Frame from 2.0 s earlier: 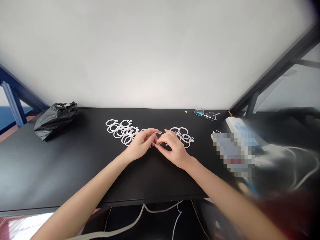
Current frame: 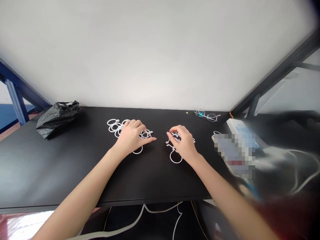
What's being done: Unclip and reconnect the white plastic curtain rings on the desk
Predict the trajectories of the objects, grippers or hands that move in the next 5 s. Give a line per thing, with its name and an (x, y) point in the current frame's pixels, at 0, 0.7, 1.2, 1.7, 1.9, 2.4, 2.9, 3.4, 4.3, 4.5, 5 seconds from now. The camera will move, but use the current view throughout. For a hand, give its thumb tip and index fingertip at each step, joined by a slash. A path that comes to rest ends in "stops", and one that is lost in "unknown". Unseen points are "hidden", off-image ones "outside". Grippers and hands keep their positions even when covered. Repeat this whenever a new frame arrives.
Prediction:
white plastic curtain ring: hidden (176, 137) (162, 135) (158, 135) (158, 134) (159, 133) (156, 139) (156, 141) (154, 141) (152, 139) (149, 139)
left hand: (155, 139)/(146, 134) (153, 135)/(149, 130) (164, 135)/(164, 143) (155, 129)/(154, 140) (155, 129)/(155, 139) (159, 133)/(160, 131) (162, 139)/(160, 138) (160, 138)/(158, 143) (160, 138)/(156, 144) (162, 142)/(153, 139) (156, 142)/(153, 138)
right hand: (169, 134)/(170, 135) (173, 132)/(169, 134) (166, 141)/(162, 144) (162, 142)/(161, 135) (162, 141)/(162, 135) (167, 138)/(166, 135) (164, 141)/(162, 140) (165, 143)/(167, 152) (165, 141)/(169, 150) (166, 137)/(169, 144) (162, 141)/(165, 145)

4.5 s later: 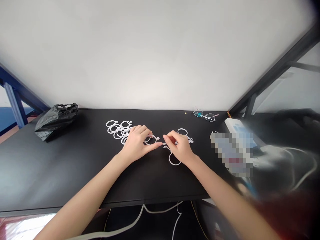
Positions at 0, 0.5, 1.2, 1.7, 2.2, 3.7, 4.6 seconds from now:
white plastic curtain ring: hidden (166, 139) (166, 137) (166, 137) (165, 136) (160, 140) (161, 144)
left hand: (160, 142)/(152, 139) (155, 143)/(152, 138) (155, 143)/(152, 135) (155, 143)/(153, 136) (156, 143)/(153, 136) (164, 146)/(164, 132) (165, 153)/(166, 135)
right hand: (164, 137)/(168, 144) (161, 141)/(164, 145) (163, 140)/(163, 141) (164, 140)/(162, 142) (165, 136)/(163, 138) (161, 138)/(160, 137) (160, 139)/(162, 141)

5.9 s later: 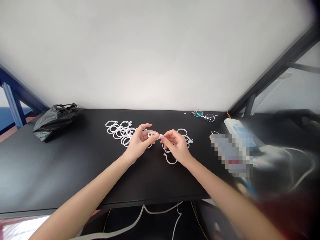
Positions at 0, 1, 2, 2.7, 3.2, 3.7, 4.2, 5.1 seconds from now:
white plastic curtain ring: (154, 136) (152, 139) (154, 141) (153, 142) (152, 142) (153, 143) (153, 143) (150, 143)
left hand: (158, 134)/(153, 126) (160, 136)/(159, 136) (161, 137)/(156, 146) (161, 138)/(157, 144) (161, 141)/(158, 143) (162, 142)/(158, 144) (162, 142)/(159, 144) (159, 140)/(152, 142)
right hand: (161, 137)/(164, 139) (160, 140)/(161, 142) (162, 141)/(165, 149) (161, 143)/(166, 151) (156, 149)/(163, 156) (157, 150)/(161, 156) (156, 151)/(161, 156) (160, 143)/(164, 148)

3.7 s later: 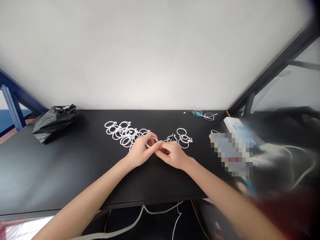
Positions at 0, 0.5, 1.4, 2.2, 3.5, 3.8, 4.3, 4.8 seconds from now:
white plastic curtain ring: (152, 143) (152, 143) (149, 143) (149, 151) stops
left hand: (161, 142)/(157, 144) (161, 142)/(158, 143) (158, 140)/(152, 142) (158, 141)/(152, 141) (160, 144)/(159, 148) (160, 143)/(160, 146) (160, 145)/(158, 150) (160, 146)/(158, 151)
right hand: (156, 150)/(161, 156) (155, 151)/(160, 156) (159, 143)/(163, 147) (161, 145)/(158, 146) (162, 142)/(161, 142) (161, 141)/(161, 139) (160, 141)/(160, 142) (160, 141)/(160, 143)

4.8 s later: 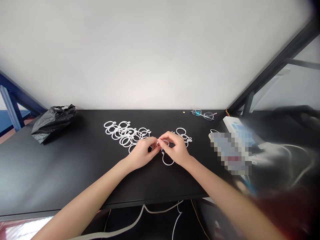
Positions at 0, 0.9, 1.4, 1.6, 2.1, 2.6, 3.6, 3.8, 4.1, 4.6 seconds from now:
white plastic curtain ring: (162, 144) (162, 153) (161, 153) (157, 149) (153, 142) (155, 137) (158, 146) stops
left hand: (160, 146)/(157, 151) (161, 149)/(159, 153) (160, 148)/(158, 152) (159, 143)/(159, 146) (157, 138)/(156, 137) (157, 136)/(155, 138) (158, 147)/(156, 151) stops
right hand: (160, 141)/(160, 142) (158, 142)/(158, 144) (159, 141)/(159, 144) (160, 139)/(160, 142) (156, 146)/(157, 142) (158, 142)/(159, 142) (158, 144)/(157, 146) stops

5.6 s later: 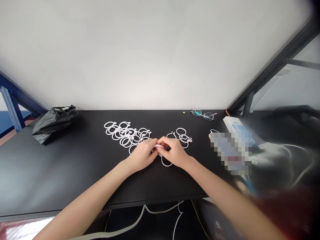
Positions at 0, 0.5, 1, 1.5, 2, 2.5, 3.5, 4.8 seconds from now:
white plastic curtain ring: (158, 148) (160, 141) (158, 138) (149, 138) (147, 134) (148, 135) (153, 142) (153, 143)
left hand: (157, 149)/(155, 153) (160, 141)/(161, 142) (157, 135)/(155, 137) (153, 136)/(154, 137) (151, 130)/(150, 130) (152, 132)/(151, 131) (158, 144)/(160, 143) (158, 143)/(161, 141)
right hand: (157, 147)/(158, 149) (159, 139)/(160, 143) (160, 138)/(161, 141) (159, 141)/(159, 140) (153, 155)/(151, 151) (154, 151)/(153, 152) (157, 146)/(155, 148) (158, 145)/(156, 145)

